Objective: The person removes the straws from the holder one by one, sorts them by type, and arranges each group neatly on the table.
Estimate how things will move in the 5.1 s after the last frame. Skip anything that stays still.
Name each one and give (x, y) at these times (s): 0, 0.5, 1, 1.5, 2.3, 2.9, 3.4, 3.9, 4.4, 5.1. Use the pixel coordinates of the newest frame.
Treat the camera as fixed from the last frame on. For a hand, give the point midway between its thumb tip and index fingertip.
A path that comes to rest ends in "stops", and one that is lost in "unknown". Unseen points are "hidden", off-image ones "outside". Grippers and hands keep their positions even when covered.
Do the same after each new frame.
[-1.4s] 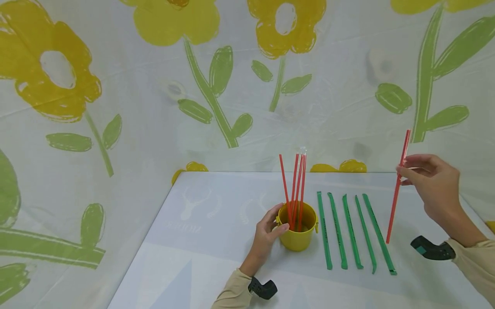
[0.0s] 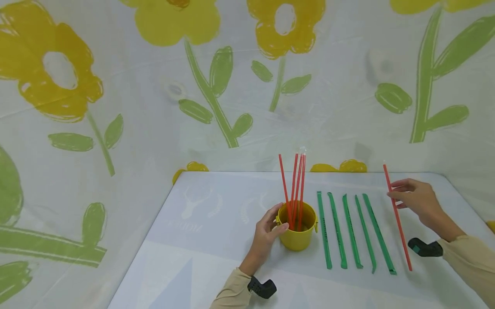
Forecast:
red straw: (398, 218) (400, 227) (396, 233) (395, 236) stops
right hand: (390, 188) (388, 199) (384, 207) (384, 210) (385, 207) (379, 194) (372, 187) (360, 182) (345, 181) (323, 181)

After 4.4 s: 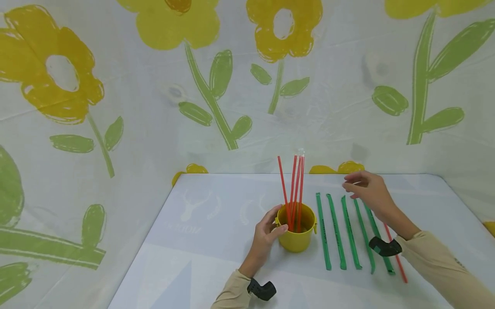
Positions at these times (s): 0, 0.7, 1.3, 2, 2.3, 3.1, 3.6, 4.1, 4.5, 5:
red straw: (302, 194) (302, 194) (302, 194) (301, 195) (302, 195) (309, 187) (328, 171) (352, 162) (364, 168) (381, 180)
right hand: (344, 182) (322, 182) (309, 182) (301, 183) (301, 184) (311, 171) (336, 155) (362, 146) (373, 150) (387, 158)

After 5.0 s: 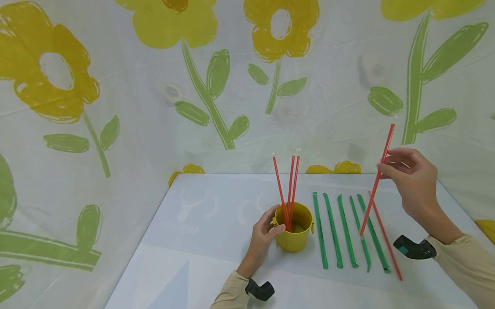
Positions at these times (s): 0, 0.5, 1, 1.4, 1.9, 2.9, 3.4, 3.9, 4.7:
red straw: (377, 179) (386, 192) (395, 204) (399, 212) (403, 223) (400, 234) stops
right hand: (383, 158) (388, 167) (393, 179) (394, 184) (396, 197) (393, 212) (391, 213) (392, 207) (370, 191)

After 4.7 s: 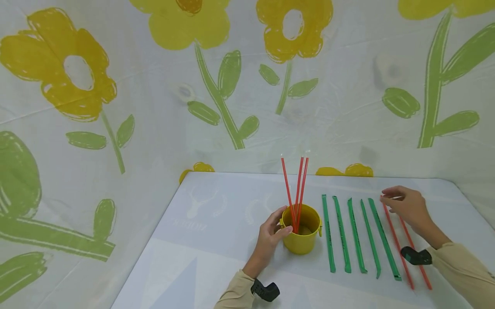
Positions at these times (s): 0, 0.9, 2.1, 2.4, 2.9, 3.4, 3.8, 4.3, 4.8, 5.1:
red straw: (302, 196) (302, 196) (302, 196) (302, 196) (302, 196) (302, 195) (308, 190) (315, 186) (323, 180) (330, 175)
right hand: (382, 195) (353, 188) (313, 184) (307, 183) (301, 185) (302, 183) (309, 177) (318, 170) (328, 163) (336, 160)

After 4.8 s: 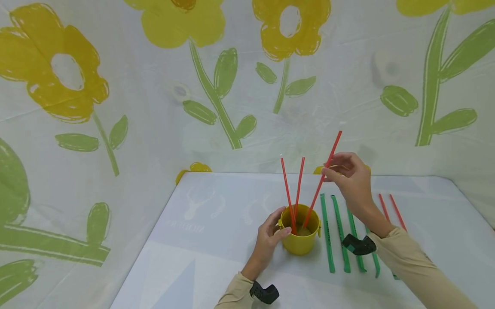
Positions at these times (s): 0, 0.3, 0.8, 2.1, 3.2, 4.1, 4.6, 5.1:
red straw: (322, 180) (329, 175) (353, 169) (399, 187) (424, 208) (429, 228) (427, 237) (424, 240)
right hand: (327, 163) (335, 160) (361, 154) (403, 165) (422, 180) (420, 204) (418, 213) (416, 216)

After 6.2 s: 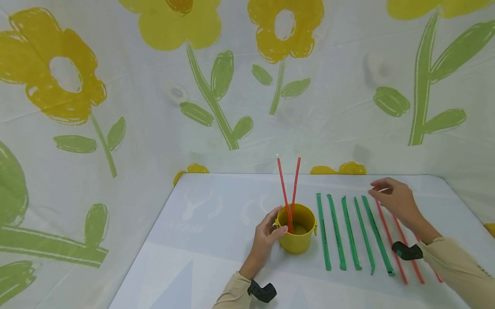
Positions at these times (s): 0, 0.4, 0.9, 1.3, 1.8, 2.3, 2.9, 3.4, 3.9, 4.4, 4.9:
red straw: (285, 195) (285, 195) (285, 195) (285, 195) (285, 195) (285, 195) (281, 198) (285, 196) (300, 191) (311, 181) (329, 172)
right hand: (371, 188) (353, 186) (332, 186) (315, 189) (299, 191) (287, 193) (280, 197) (285, 197) (298, 187) (311, 176) (330, 165)

